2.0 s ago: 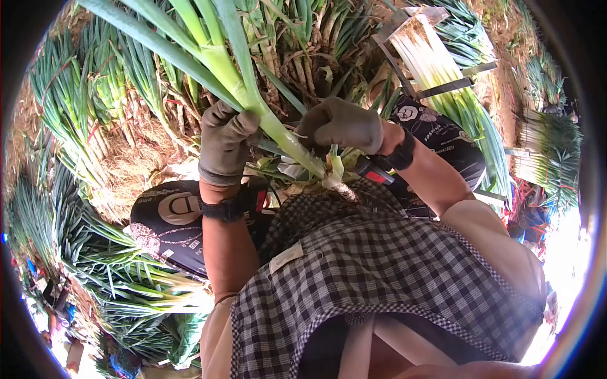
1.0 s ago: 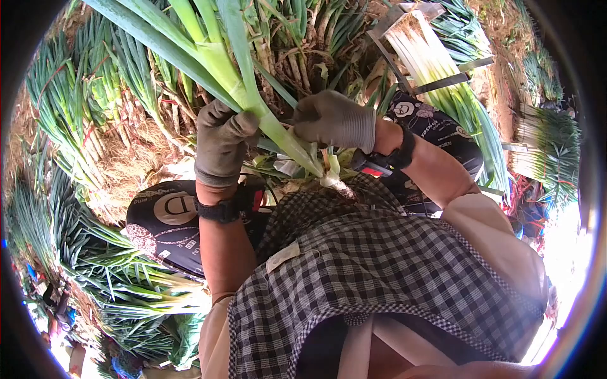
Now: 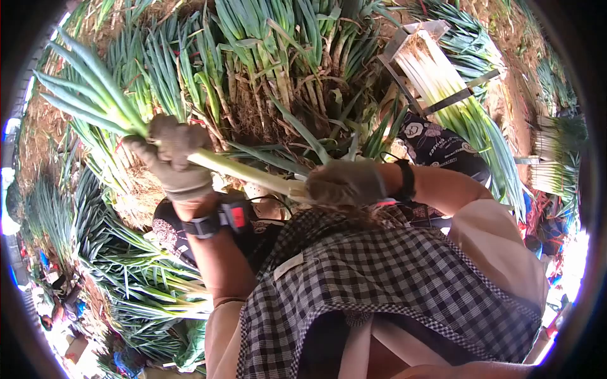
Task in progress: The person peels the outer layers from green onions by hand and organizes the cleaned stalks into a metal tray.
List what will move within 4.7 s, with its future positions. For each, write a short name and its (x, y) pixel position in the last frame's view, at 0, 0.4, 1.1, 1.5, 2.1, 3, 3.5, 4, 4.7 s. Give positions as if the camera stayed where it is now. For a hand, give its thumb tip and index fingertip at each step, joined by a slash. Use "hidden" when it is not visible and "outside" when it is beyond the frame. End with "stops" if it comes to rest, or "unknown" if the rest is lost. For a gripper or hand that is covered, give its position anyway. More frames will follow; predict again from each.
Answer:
slender green onion: (161, 142) (88, 172) (124, 130) (115, 133) (112, 132) (151, 94) (162, 99) (134, 113) (189, 80)
thick green onion: hidden hidden (236, 47) (236, 47) (249, 40) (177, 69) (189, 73) (149, 90) (204, 2)
left hand: (126, 135)/(147, 147) (59, 175)/(69, 169) (133, 113)/(143, 104) (131, 115)/(141, 101) (134, 106)/(141, 102) (193, 73)/(197, 69) (190, 84)/(193, 82) (145, 86)/(153, 78) (232, 70)/(233, 70)
right hand: (315, 193)/(321, 210) (403, 200)/(402, 195) (259, 113)/(264, 113) (248, 119)/(259, 119) (269, 94)/(263, 95) (294, 112)/(308, 89) (253, 64)/(251, 66) (352, 142)/(354, 127) (288, 118)/(295, 100)

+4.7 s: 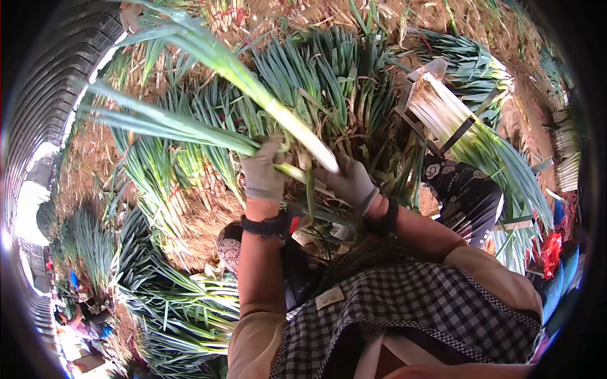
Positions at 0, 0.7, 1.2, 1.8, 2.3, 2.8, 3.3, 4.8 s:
slender green onion: (247, 148) (260, 141) (283, 148) (271, 161) (287, 168) (304, 170) (169, 98) (255, 119)
thick green onion: (247, 83) (283, 134) (311, 159) (298, 162) (312, 168) (322, 163) (210, 103) (291, 98)
left hand: (276, 141)/(277, 141) (284, 132)/(283, 127) (301, 149)/(302, 140) (295, 159)/(298, 160) (312, 166)/(318, 153) (338, 177)/(333, 165) (193, 87)/(205, 81) (282, 98)/(282, 93)
right hand: (319, 174)/(324, 160) (377, 210)/(369, 200) (323, 175)/(328, 158) (368, 176)/(373, 160) (336, 186)/(336, 188) (387, 196)/(390, 192) (287, 153)/(274, 177) (376, 96)/(341, 89)

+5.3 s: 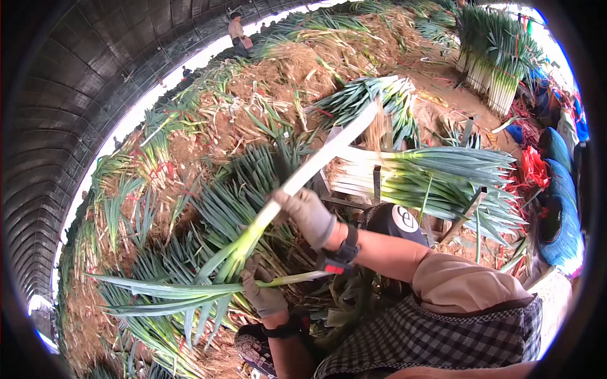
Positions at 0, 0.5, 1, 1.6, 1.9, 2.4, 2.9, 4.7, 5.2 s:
slender green onion: (232, 288) (239, 284) (241, 269) (242, 270) (248, 267) (252, 263) (221, 278) hidden (413, 155)
thick green onion: (256, 229) (297, 130) (463, 77) (410, 162) (402, 163) stops
left hand: (246, 271)/(253, 266) (250, 271)/(260, 264) (254, 257)/(254, 252) (250, 259)/(250, 256) (254, 256)/(255, 253) (255, 251)/(260, 250) (200, 267)/(207, 264) unknown
right hand: (278, 194)/(271, 200) (291, 134)/(293, 133) (395, 88)/(400, 80) (405, 196)/(409, 186) (397, 197)/(402, 187) (406, 208)/(405, 197) (366, 219)/(371, 209) unknown

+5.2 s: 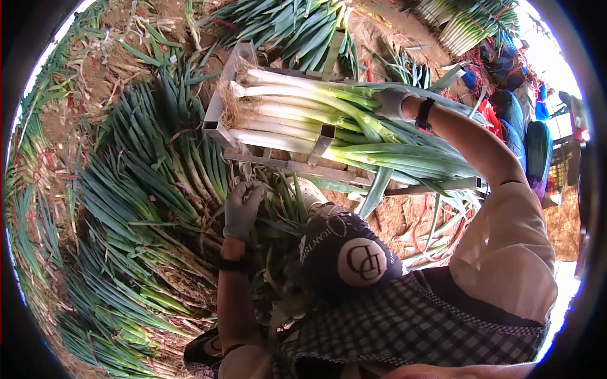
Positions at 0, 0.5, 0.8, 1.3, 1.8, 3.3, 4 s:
slender green onion: (370, 95) (349, 90) stops
thick green onion: (346, 108) (353, 102) (342, 120) (338, 132) (336, 133) (343, 133) (343, 133)
left hand: (260, 186)/(261, 184) (302, 153)/(296, 134) (267, 115)/(260, 113) (264, 121)/(255, 122) (280, 112)/(271, 114) (293, 105)/(289, 89) (291, 108)/(283, 91)
right hand: (374, 114)/(373, 99) (355, 118)/(356, 98) (347, 137)/(350, 110) (337, 140)/(341, 123) (343, 134)/(346, 128) (353, 111)/(351, 108) (359, 103)/(365, 99)

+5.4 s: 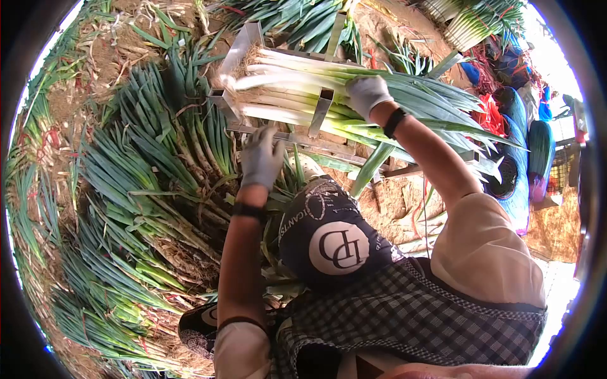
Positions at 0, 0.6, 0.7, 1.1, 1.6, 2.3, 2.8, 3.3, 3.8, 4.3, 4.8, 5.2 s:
thick green onion: (356, 92) (470, 30) (502, 24) hidden (369, 104) (339, 122) (333, 117) (341, 119) (341, 119) hidden hidden hidden
left hand: (279, 139)/(275, 129) (299, 134)/(301, 107) (299, 135)/(300, 107) (298, 134)/(299, 108) (302, 134)/(298, 113) (292, 99)/(285, 97) (293, 97)/(283, 85) (293, 96)/(290, 82) (293, 102)/(287, 82) (144, 263)/(141, 253) outside unknown
right hand: (350, 100)/(355, 95) outside unknown

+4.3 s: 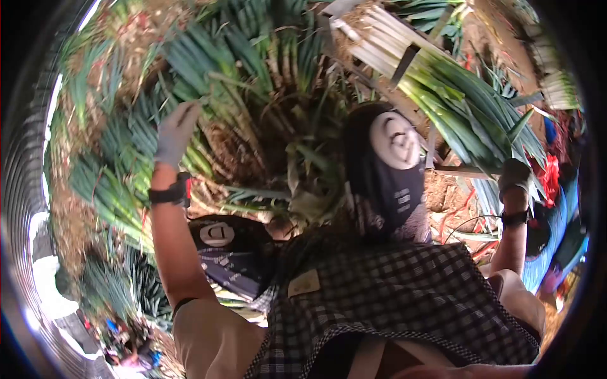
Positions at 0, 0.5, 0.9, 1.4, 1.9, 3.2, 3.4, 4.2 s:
long green onion: hidden hidden hidden (147, 243) (176, 195) (170, 259) (144, 285) (118, 262)
left hand: (198, 111)/(198, 105) (117, 270)/(115, 259) (102, 336)/(94, 311) (99, 266)/(96, 247) (127, 281)/(128, 266) (187, 260)/(185, 242) (144, 294)/(143, 274) (142, 264)/(148, 259)
right hand: (498, 175)/(507, 168) (434, 153)/(440, 134) (389, 187)/(395, 166) (257, 258)/(252, 241) (196, 215)/(201, 207) (205, 247)/(212, 230) (264, 183)/(273, 175) (216, 258)/(208, 240)

